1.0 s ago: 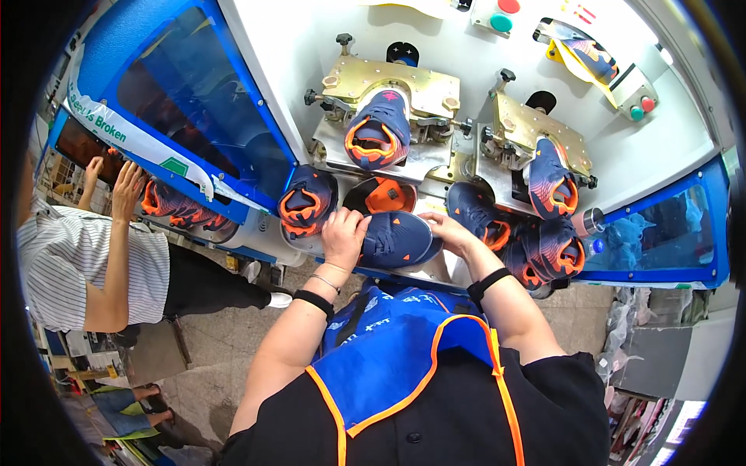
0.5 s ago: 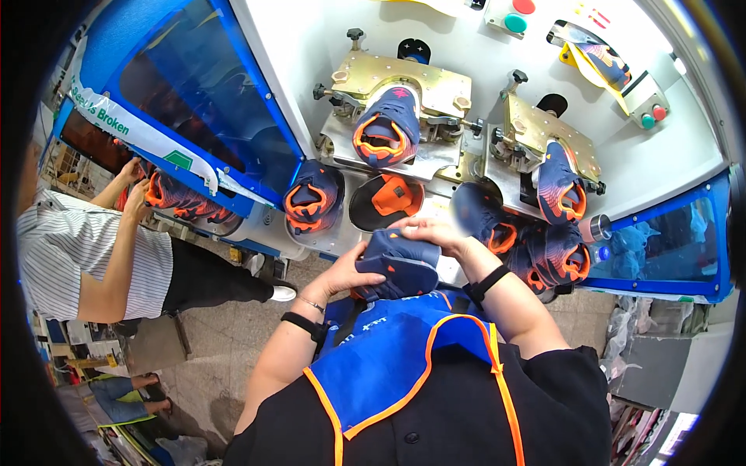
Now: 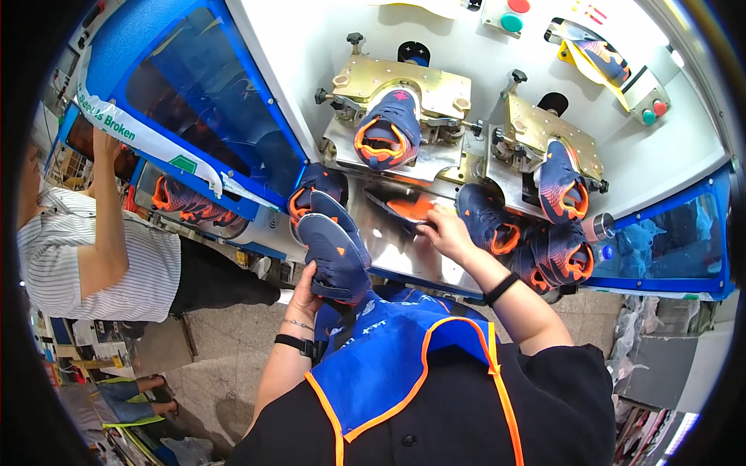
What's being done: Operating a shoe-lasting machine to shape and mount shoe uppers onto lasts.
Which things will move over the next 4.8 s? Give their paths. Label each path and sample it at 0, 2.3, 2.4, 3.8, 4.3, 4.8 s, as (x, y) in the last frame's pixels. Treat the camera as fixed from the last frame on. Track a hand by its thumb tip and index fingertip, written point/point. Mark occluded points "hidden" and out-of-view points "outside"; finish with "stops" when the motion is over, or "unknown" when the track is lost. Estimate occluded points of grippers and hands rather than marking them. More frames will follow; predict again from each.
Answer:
navy and orange shoe upper: (335, 259) (417, 225) (417, 225) outside stops
navy and orange shoe upper: (335, 212) (398, 218) stops
navy and orange shoe upper: (403, 206) (458, 221) stops
navy and orange shoe upper: (562, 182) (562, 182) (562, 182) (562, 182) (560, 183) (623, 234)
left hand: (310, 260)/(332, 254) (356, 251)/(351, 246) (360, 253)/(356, 248) (380, 248)/(374, 248) (375, 246)/(369, 246) (372, 245)/(363, 247)
right hand: (423, 226)/(423, 223) (424, 279)/(419, 268) (430, 276)/(424, 267) (489, 47)/(498, 42) (558, 207)/(570, 211) (614, 265)/(621, 275)

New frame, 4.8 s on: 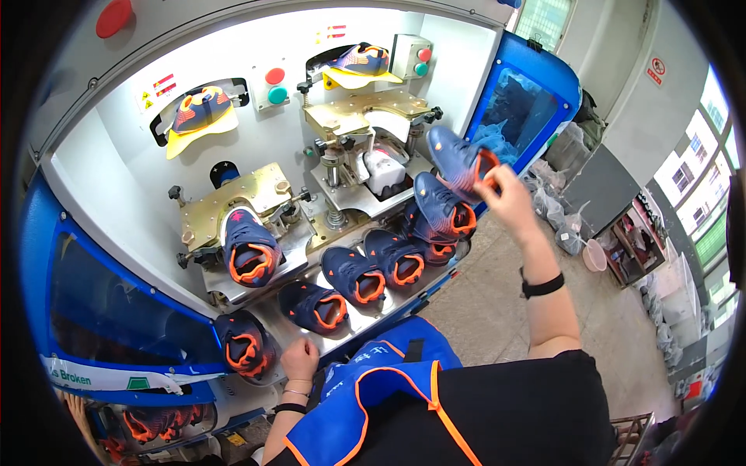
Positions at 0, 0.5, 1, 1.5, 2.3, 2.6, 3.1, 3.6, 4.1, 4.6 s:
navy and orange shoe upper: (463, 163) (444, 197) (453, 186) stops
navy and orange shoe upper: (359, 61) (359, 61) (359, 61) (378, 85) (386, 168) (382, 169) (382, 168) (382, 170) (382, 171) (391, 177)
left hand: (310, 341)/(307, 349) (310, 342)/(306, 350) (313, 344)/(310, 351) (310, 344)/(307, 354) (382, 185)/(392, 188) (377, 186)/(389, 190) (381, 188)/(391, 193) (379, 191)/(390, 199) (379, 194)/(390, 205) (377, 210)/(380, 235)
right hand: (477, 186)/(489, 185) (453, 210)/(467, 201) (401, 68)/(401, 64) (384, 93)/(398, 94) (399, 187)/(401, 164) (378, 184)/(376, 177) (382, 182)/(379, 178) (382, 184)/(378, 178) (384, 184)/(379, 178) (438, 175)/(441, 170)

